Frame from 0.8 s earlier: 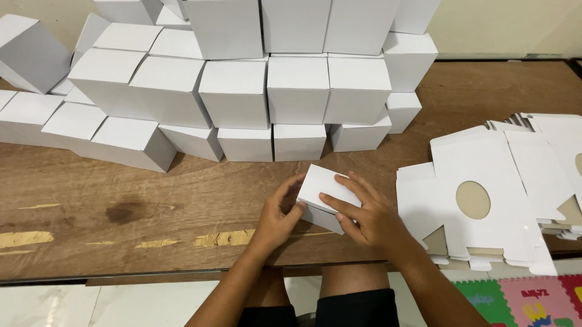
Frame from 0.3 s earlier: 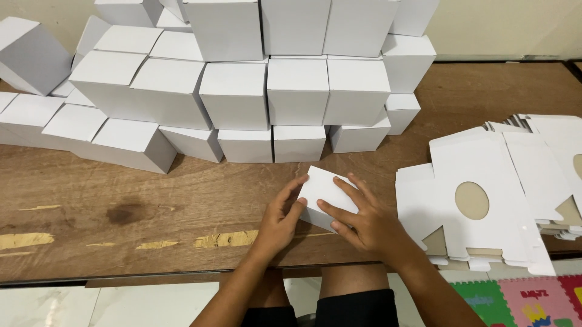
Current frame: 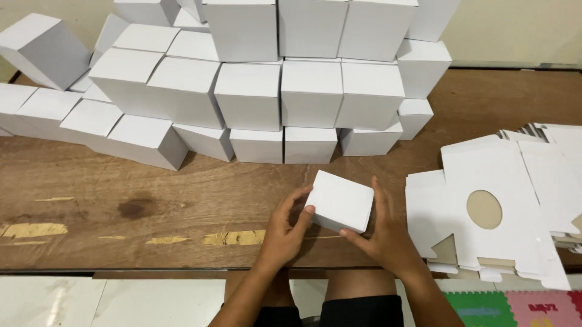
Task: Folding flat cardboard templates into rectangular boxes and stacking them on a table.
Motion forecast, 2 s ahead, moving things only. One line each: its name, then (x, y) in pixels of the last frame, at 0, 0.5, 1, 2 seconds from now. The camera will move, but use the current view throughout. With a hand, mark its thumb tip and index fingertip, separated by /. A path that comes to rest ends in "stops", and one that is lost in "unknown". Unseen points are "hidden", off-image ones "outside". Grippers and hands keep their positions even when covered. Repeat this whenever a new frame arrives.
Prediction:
folded white cardboard box: (339, 203) (201, 179) (185, 156) (255, 159)
left hand: (311, 207)/(313, 187) (216, 203)/(195, 197) (195, 183)/(182, 170) (490, 204)/(456, 192)
right hand: (341, 233)/(375, 178) (220, 202)/(223, 162) (206, 185)/(205, 149) (527, 232)/(568, 219)

